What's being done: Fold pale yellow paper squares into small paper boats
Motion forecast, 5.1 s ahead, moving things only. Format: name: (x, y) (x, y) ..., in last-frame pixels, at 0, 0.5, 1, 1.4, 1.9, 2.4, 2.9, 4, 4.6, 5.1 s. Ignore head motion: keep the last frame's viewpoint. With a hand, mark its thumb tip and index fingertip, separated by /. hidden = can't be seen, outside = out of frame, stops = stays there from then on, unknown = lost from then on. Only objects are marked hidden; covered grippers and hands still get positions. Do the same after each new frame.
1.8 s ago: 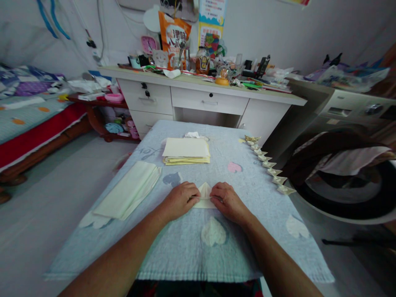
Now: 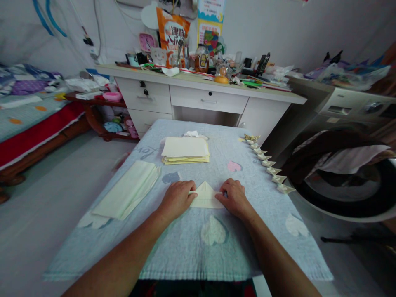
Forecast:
pale yellow folded paper: (205, 196) (205, 197) (202, 197) (201, 197) (204, 196) (205, 197) (205, 197) (209, 183) (209, 186) (204, 191)
left hand: (195, 195)/(195, 193) (187, 194)/(195, 194) (190, 191)/(195, 195) (194, 196)/(194, 194) (189, 198)/(192, 192) (187, 197)/(192, 192) (188, 198)/(193, 192) (212, 196)/(212, 190) (203, 195)/(208, 187) (193, 198)/(197, 198)
right hand: (217, 194)/(220, 196) (224, 197)/(219, 195) (202, 195)/(207, 197) (199, 196)/(206, 195) (212, 195)/(222, 186) (227, 195)/(230, 183) (211, 200)/(215, 192) (208, 191)/(206, 186) (219, 191)/(215, 188) (218, 199)/(212, 196)

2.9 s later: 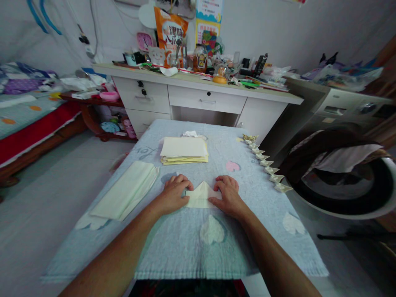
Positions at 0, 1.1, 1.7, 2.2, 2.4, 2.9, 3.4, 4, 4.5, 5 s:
pale yellow folded paper: (204, 196) (208, 182) (208, 186) (203, 190) stops
left hand: (186, 198)/(192, 192) (210, 195)/(210, 189) (202, 195)/(207, 187) (191, 198)/(195, 198) (193, 198)/(194, 199) (195, 194)/(195, 197) (194, 190)/(191, 193) (192, 189)/(189, 192) stops
right hand: (210, 200)/(214, 192) (207, 191)/(204, 186) (218, 191)/(214, 188) (217, 198)/(211, 195) (218, 199)/(212, 196) (217, 194)/(217, 196) (216, 189)/(217, 192) stops

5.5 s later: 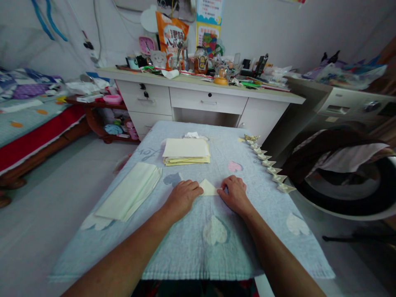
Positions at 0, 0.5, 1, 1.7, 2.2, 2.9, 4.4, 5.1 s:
pale yellow folded paper: (207, 188) (207, 188) (204, 187) (204, 186) (201, 187) (204, 188) (195, 191) (204, 185)
left hand: (198, 194)/(201, 197) (205, 213)/(211, 195) (206, 213)/(211, 194) (201, 192)/(200, 195) (193, 191)/(192, 190) (191, 192)/(191, 190) (182, 186)/(188, 183) (208, 200)/(204, 182)
right hand: (219, 190)/(221, 189) (223, 189)/(223, 187) (212, 191)/(209, 192) (208, 192)/(209, 190) (198, 190)/(208, 186) (213, 191)/(217, 178) (202, 196)/(201, 197) (210, 185)/(209, 188)

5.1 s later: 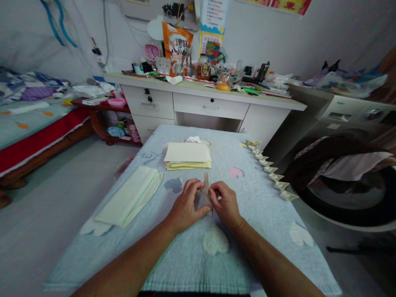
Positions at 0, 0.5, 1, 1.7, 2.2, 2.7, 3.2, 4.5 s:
pale yellow folded paper: (205, 191) (204, 191) (204, 193) (205, 197) (206, 197) (208, 202) (210, 206) (206, 205)
left hand: (209, 207)/(206, 188) (206, 202)/(204, 188) (197, 197)/(199, 182) (200, 202)/(207, 187) (201, 202)/(207, 188) (202, 188)/(204, 191) (204, 192)/(204, 193) (201, 194)/(200, 195)
right hand: (212, 191)/(210, 194) (207, 198)/(208, 194) (210, 199)/(210, 195) (210, 199)/(206, 189) (211, 199)/(208, 187) (205, 198)/(202, 197) stops

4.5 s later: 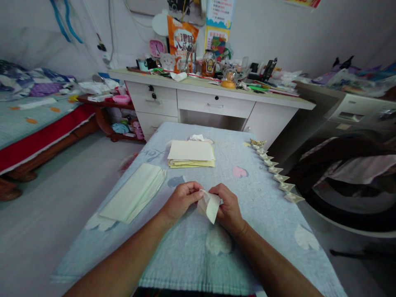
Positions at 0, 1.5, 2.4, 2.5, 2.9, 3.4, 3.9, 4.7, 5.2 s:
pale yellow folded paper: (210, 205) (204, 206) (207, 200) (209, 198) (209, 199) (209, 201) (209, 202) (206, 201) (209, 197)
right hand: (208, 199)/(208, 197) (207, 198)/(206, 204) (213, 191)/(212, 193) (216, 189)/(215, 191) (214, 190)/(214, 191) (215, 189)/(216, 194) (216, 189)/(218, 196) (215, 189)/(216, 196) (220, 185)/(219, 188)

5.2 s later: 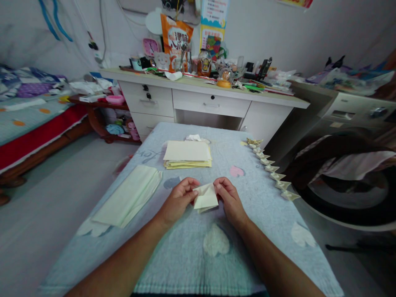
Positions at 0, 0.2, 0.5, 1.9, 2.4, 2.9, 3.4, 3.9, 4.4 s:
pale yellow folded paper: (205, 197) (203, 195) (202, 197) (203, 189) stops
left hand: (201, 191)/(198, 186) (200, 189)/(197, 188) (202, 195)/(195, 196) (200, 193)/(197, 190) (198, 192)/(200, 191) (199, 191)/(200, 189) (202, 195)/(201, 185) stops
right hand: (216, 185)/(216, 188) (216, 192)/(215, 186) (203, 209)/(206, 193) (212, 198)/(204, 186) (209, 200)/(202, 189) (208, 199)/(204, 197) (208, 201)/(203, 199) stops

